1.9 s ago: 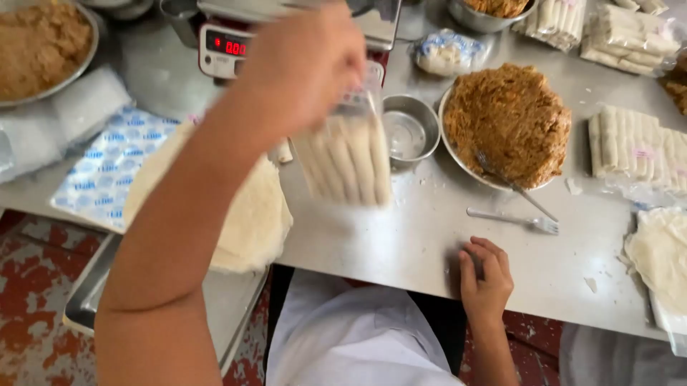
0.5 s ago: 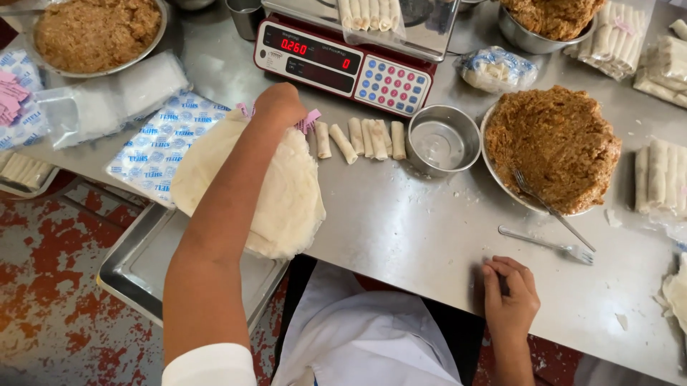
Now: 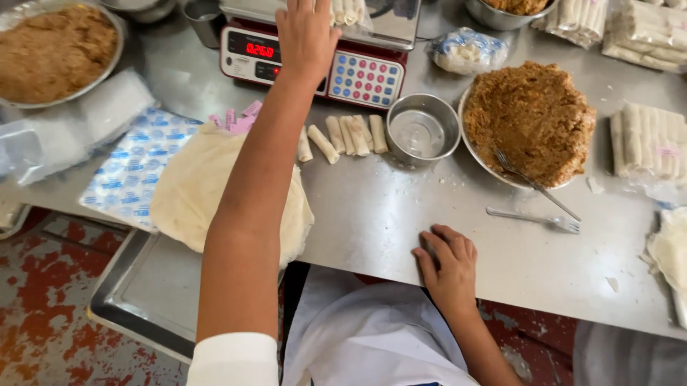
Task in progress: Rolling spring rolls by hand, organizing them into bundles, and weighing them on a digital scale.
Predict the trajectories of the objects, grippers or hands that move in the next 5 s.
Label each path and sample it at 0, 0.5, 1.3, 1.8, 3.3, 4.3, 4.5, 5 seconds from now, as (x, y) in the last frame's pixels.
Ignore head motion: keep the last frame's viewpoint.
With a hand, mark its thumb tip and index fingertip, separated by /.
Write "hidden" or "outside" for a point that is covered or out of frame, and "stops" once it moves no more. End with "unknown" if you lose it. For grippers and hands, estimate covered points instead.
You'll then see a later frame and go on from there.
clear plastic bag of spring rolls: (343, 13) (347, 111) (349, 211) (345, 205) (351, 202) (354, 213) stops
spring roll: (357, 135) (357, 135) (357, 135) (357, 135) (357, 135) (349, 126) (345, 140) (345, 105)
left hand: (336, 28)/outside (338, 58)/(326, 58) (360, 262)/(356, 252) (246, 227)/(203, 216) (375, 248)/(391, 207) (332, 123)/(349, 107) (332, 139)/(340, 128) (333, 110)/(338, 98)
right hand: (417, 251)/(422, 235) (416, 250)/(423, 240) (370, 259)/(366, 245) (355, 267)/(365, 222) (392, 241)/(394, 243) (362, 147)/(351, 136) (379, 136)/(368, 135) (387, 128)/(382, 117)

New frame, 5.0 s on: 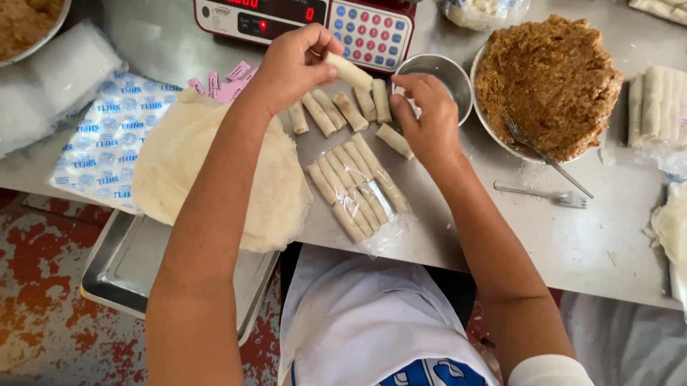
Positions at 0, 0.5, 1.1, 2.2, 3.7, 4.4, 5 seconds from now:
spring roll: (395, 140) (395, 140) (395, 140) (395, 140) (391, 137) (329, 119) (327, 118)
spring roll: (349, 71) (420, 101) (376, 128) (406, 126) (370, 104) stops
spring roll: (365, 103) (369, 102) (352, 112) (358, 105) stops
left hand: (336, 77)/(342, 63) (349, 95)/(373, 88) (336, 100)/(344, 97) (311, 116)/(341, 94) (235, 100)/(244, 95) (220, 92)/(225, 86) (200, 174)/(173, 157)
right hand: (397, 99)/(392, 85) (426, 124)/(434, 101) (386, 142)/(389, 113) (429, 124)/(421, 120) (404, 143)/(397, 137) (342, 131)/(345, 117) (379, 236)/(376, 185)

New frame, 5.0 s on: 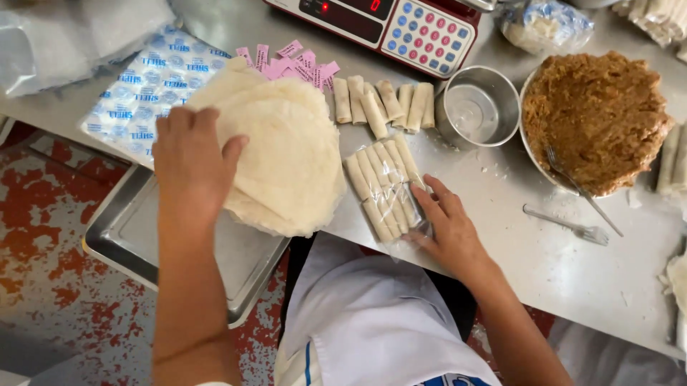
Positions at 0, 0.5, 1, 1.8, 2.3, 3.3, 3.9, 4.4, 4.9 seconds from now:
clear plastic bag of spring rolls: (389, 189) (364, 179) stops
left hand: (242, 142)/(219, 120) (232, 135)/(216, 120) (463, 235)/(479, 169) (473, 184)/(489, 166) (434, 269)/(443, 259) (455, 254)/(461, 248) (451, 264)/(463, 251) (448, 265)/(460, 253) (437, 279)/(463, 248)
right hand: (407, 238)/(414, 187) (373, 246)/(389, 196) (492, 224)/(493, 219) (515, 260)/(524, 250) (468, 271)/(485, 234) (522, 256)/(508, 237) (458, 228)/(465, 187) (458, 204)/(458, 175) (584, 191)/(589, 185)

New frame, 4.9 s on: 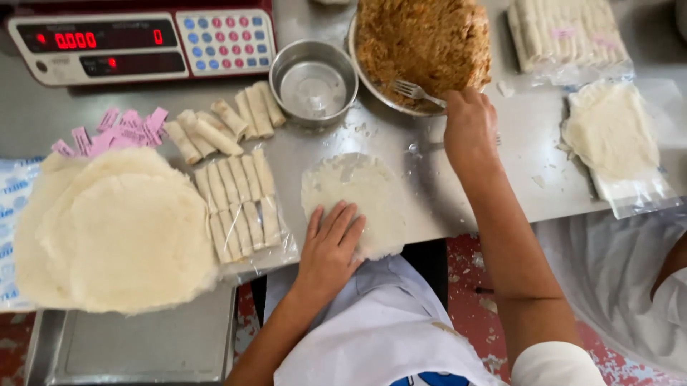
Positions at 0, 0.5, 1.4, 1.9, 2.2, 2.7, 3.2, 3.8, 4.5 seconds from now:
thin round spring roll wrapper: (354, 204) (354, 207) (353, 208) (353, 213) (350, 199) (346, 191) (346, 191) (332, 189) (344, 184)
metal fork: (438, 101) (425, 71) (403, 214) (417, 204) (436, 109) stops
left hand: (362, 257)/(363, 220) (358, 256)/(360, 222) (358, 247)/(337, 198) (353, 253)/(347, 216) (351, 222)/(351, 224) (352, 227)/(354, 205) (328, 218)/(325, 212) (345, 222)/(345, 207) (345, 197)/(347, 195)
right hand: (446, 108)/(446, 101) (432, 76)/(423, 79) (425, 208)/(409, 212) (433, 186)/(419, 194) (463, 118)/(444, 106) (359, 224)/(360, 212) (376, 205)/(376, 205) (366, 210)/(363, 201) (356, 208)/(356, 204)

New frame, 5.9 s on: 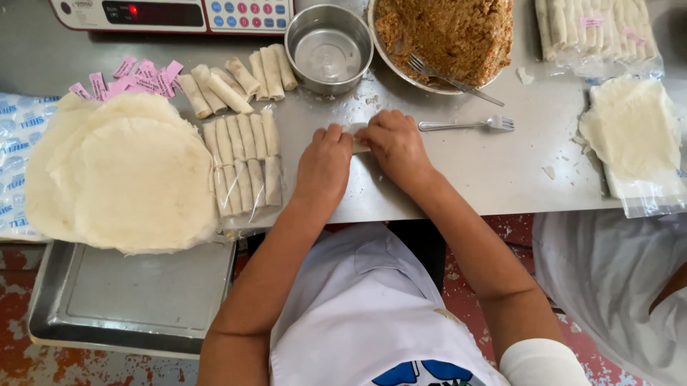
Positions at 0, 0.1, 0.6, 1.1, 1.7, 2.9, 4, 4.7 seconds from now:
clear plastic bag of spring rolls: (244, 163) (244, 163) (244, 163) (244, 163) (244, 163) (241, 160) (321, 188) (314, 186)
thin round spring roll wrapper: (357, 139) (357, 138) (354, 134) (356, 121) (349, 160) (410, 154) (414, 150) (414, 150)
left hand: (341, 148)/(345, 144) (341, 154)/(343, 145) (338, 140)/(340, 126) (346, 124)/(347, 125) (350, 168)/(340, 132) (267, 196)/(268, 196) (350, 155)/(338, 152) (347, 152)/(334, 150)
right hand: (360, 140)/(361, 140) (362, 145)/(361, 143) (363, 134)/(362, 126) (357, 130)/(357, 121) (346, 113)/(346, 94) (408, 168)/(418, 145) (359, 191)/(348, 173) (357, 197)/(342, 170)

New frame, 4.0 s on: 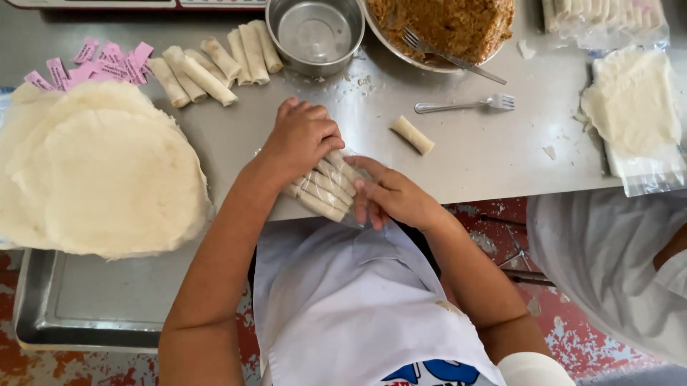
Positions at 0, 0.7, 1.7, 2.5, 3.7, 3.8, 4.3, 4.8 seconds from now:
clear plastic bag of spring rolls: (317, 180) (309, 178) (304, 161) (310, 167) (310, 172) (309, 171) (308, 167) (262, 109)
thin round spring roll wrapper: (412, 135) (412, 135) (351, 28) hidden hidden hidden hidden hidden
left hand: (346, 144)/(332, 140) (342, 140)/(329, 138) (359, 180)/(361, 150) (377, 183)/(377, 170) (307, 223)/(311, 213) (310, 225)/(315, 214) (383, 219)/(375, 198) (204, 13)/(207, 12)
right hand: (357, 183)/(345, 163) (356, 190)/(338, 160) (361, 34)/(363, 23) (387, 194)/(384, 191) (364, 229)/(360, 213) (357, 231)/(352, 211) (445, 121)/(439, 116) (427, 164)/(455, 121)

